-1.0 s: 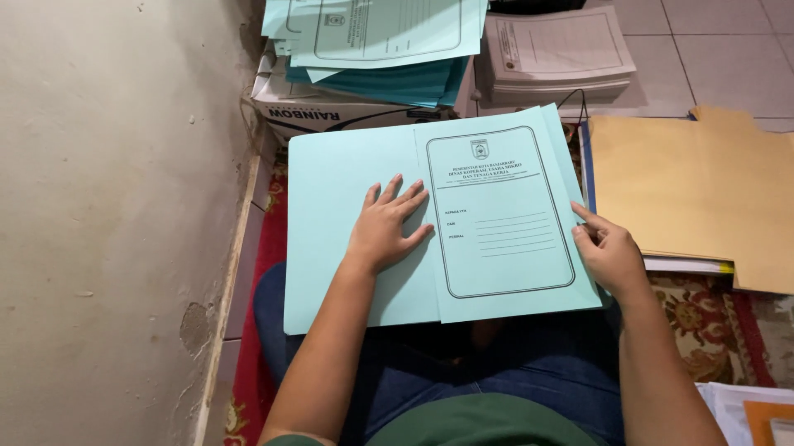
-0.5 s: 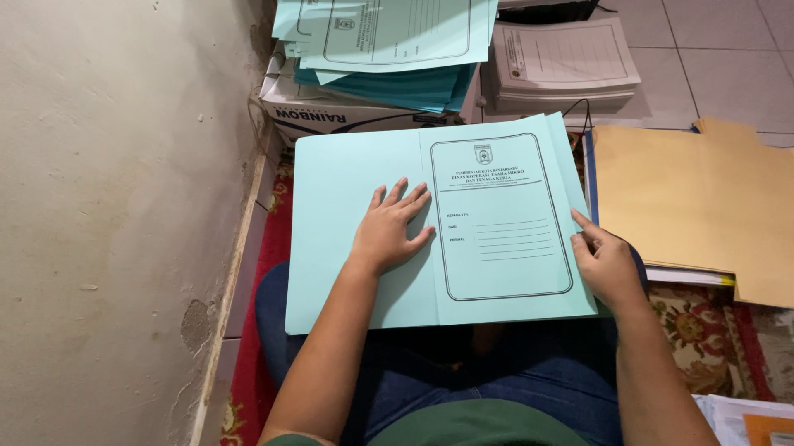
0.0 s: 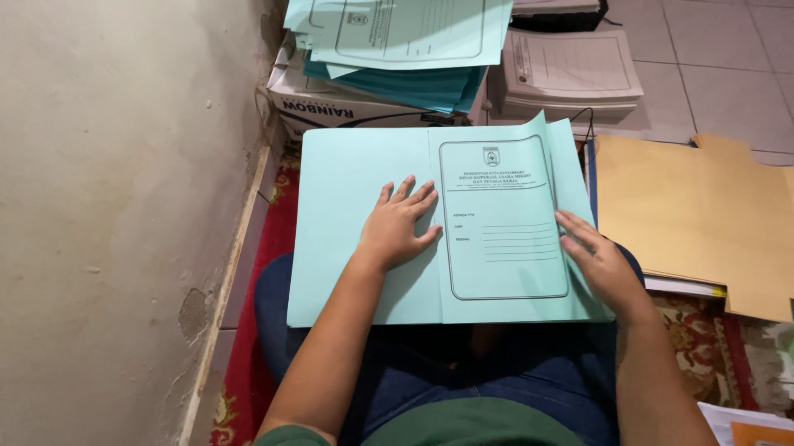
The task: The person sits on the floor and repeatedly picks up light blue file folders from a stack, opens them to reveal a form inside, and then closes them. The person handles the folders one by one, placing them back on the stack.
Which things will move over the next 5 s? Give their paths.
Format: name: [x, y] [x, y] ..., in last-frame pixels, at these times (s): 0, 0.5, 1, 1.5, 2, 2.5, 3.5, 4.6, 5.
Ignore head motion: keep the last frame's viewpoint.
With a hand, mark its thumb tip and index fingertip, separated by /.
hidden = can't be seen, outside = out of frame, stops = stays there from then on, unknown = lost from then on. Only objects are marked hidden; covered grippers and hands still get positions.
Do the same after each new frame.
light blue printed file folder: [506, 221] [487, 211] [472, 233] [461, 227] [448, 235] [440, 231] [440, 219] [445, 221] [444, 230]
left hand: [439, 228]/[437, 194] [430, 220]/[434, 195] [334, 206]/[346, 174] [446, 196]/[446, 174] [441, 197]/[444, 174] [440, 198]/[445, 171] [439, 193]/[437, 167] [399, 185]/[380, 150] [413, 191]/[414, 166]
right hand: [564, 239]/[555, 216] [466, 254]/[456, 230] [437, 282]/[432, 246] [436, 280]/[436, 248] [522, 252]/[542, 223] [532, 211]/[558, 185] [523, 159]/[540, 131] [411, 170]/[411, 141] [481, 185]/[491, 159]

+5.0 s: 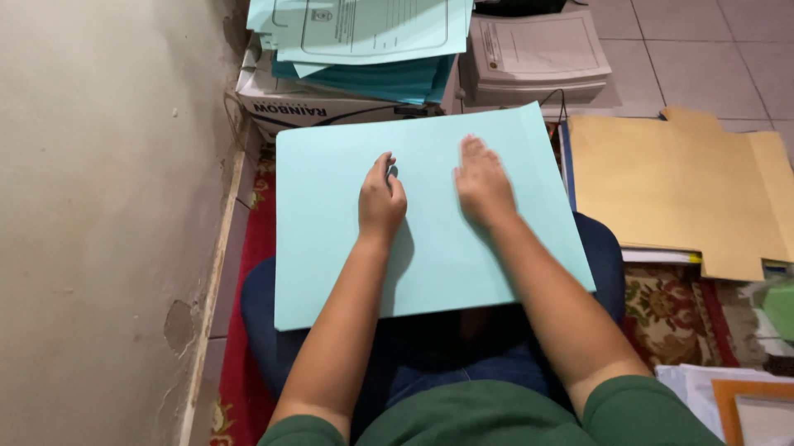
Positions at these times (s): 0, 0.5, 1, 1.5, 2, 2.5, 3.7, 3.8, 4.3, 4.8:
light blue printed file folder: [422, 216] [418, 215] [422, 210] [421, 222] [395, 221] stops
light blue printed file folder: [375, 22] [375, 22] [375, 22] [375, 22] [375, 22] [375, 32] [490, 210] [491, 211] [488, 211] [485, 208]
left hand: [390, 181]/[389, 156] [424, 162]/[415, 137] [430, 147]/[413, 121] [415, 195]/[411, 163] [398, 186]/[401, 163] [394, 177]/[402, 161] [419, 212]/[415, 183] [421, 214]/[415, 183] stops
right hand: [457, 170]/[465, 144] [512, 184]/[524, 157] [514, 180]/[526, 153] [440, 245]/[437, 209] [466, 93]/[450, 72] [488, 59]/[480, 62] [558, 236]/[562, 199] [557, 236]/[560, 199] [550, 234]/[554, 195] [549, 231]/[566, 196]

